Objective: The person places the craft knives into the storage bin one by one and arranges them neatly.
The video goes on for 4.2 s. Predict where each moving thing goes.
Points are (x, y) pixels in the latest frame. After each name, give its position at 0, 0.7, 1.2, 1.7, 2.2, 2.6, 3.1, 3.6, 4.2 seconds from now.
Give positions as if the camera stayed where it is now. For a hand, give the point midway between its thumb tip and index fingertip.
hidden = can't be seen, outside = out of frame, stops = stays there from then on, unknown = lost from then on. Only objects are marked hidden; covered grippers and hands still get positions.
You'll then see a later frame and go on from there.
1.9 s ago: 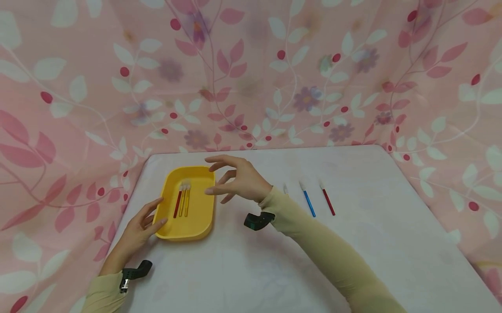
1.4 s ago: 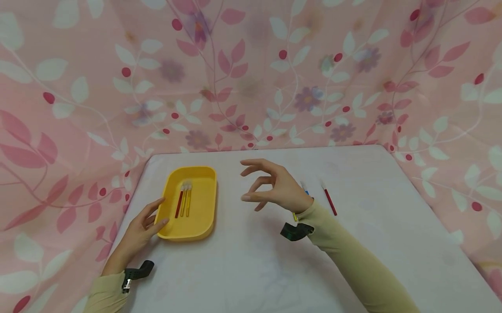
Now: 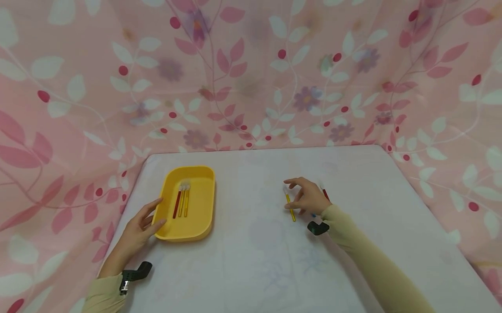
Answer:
yellow craft knife: (289, 203) (293, 203) (293, 203) (295, 203) (295, 203) (293, 202) (290, 202) (282, 198) (270, 197)
right hand: (284, 196) (283, 198) (282, 198) (282, 198) (283, 197) (282, 197) (279, 195) (270, 192) (251, 189)

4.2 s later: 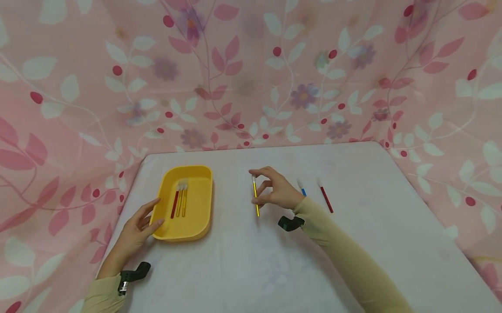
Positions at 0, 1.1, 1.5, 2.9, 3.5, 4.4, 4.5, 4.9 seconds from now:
yellow craft knife: (256, 197) (198, 188) (185, 193) (167, 210) (166, 210) (168, 207) stops
right hand: (248, 187) (191, 180) (178, 182) (162, 193) (163, 194) (159, 178) (159, 175) (171, 170)

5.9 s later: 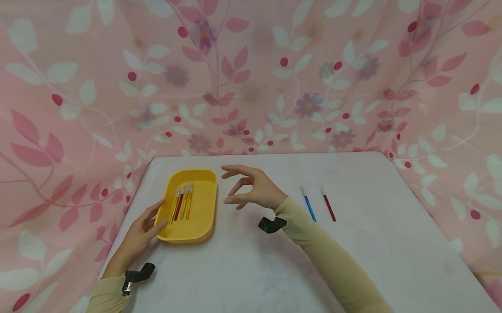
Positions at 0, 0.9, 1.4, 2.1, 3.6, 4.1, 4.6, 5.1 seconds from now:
right hand: (221, 185) (278, 179) (295, 184) (301, 192) stops

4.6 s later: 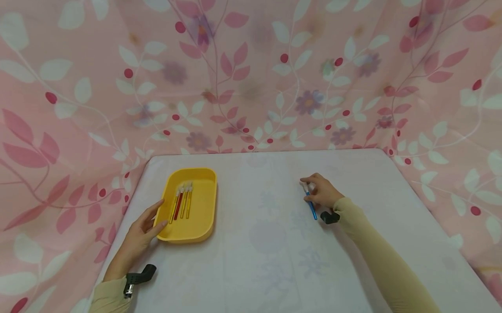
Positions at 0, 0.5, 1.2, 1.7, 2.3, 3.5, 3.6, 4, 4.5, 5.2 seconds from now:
blue craft knife: (310, 203) (308, 204) (290, 199) (269, 196) (239, 194) (187, 194) (185, 196) (177, 201) (175, 203) (172, 205)
right hand: (302, 190) (301, 190) (282, 186) (262, 182) (233, 180) (182, 183) (180, 184) (173, 188) (172, 188) (168, 192)

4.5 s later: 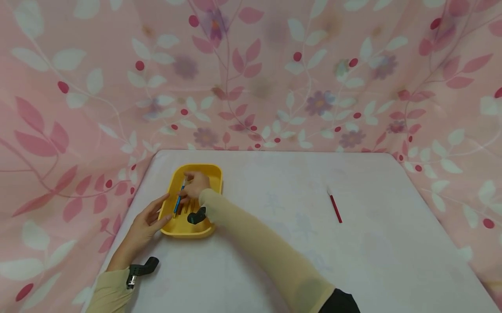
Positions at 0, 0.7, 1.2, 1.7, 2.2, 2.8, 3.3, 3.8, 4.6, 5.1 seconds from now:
right hand: (177, 184) (173, 187) (173, 187) (174, 178) (183, 170) (216, 171) (260, 166) (298, 170) (330, 188) (330, 196)

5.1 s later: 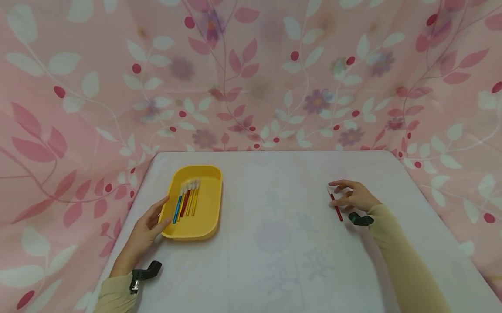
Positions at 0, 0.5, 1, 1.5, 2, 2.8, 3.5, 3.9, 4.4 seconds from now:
red craft knife: (335, 204) (335, 205) (336, 205) (337, 204) (338, 203) (324, 199) (291, 189) (273, 186) (244, 185)
right hand: (330, 194) (326, 197) (328, 196) (330, 194) (331, 194) (319, 191) (286, 178) (268, 176) (239, 174)

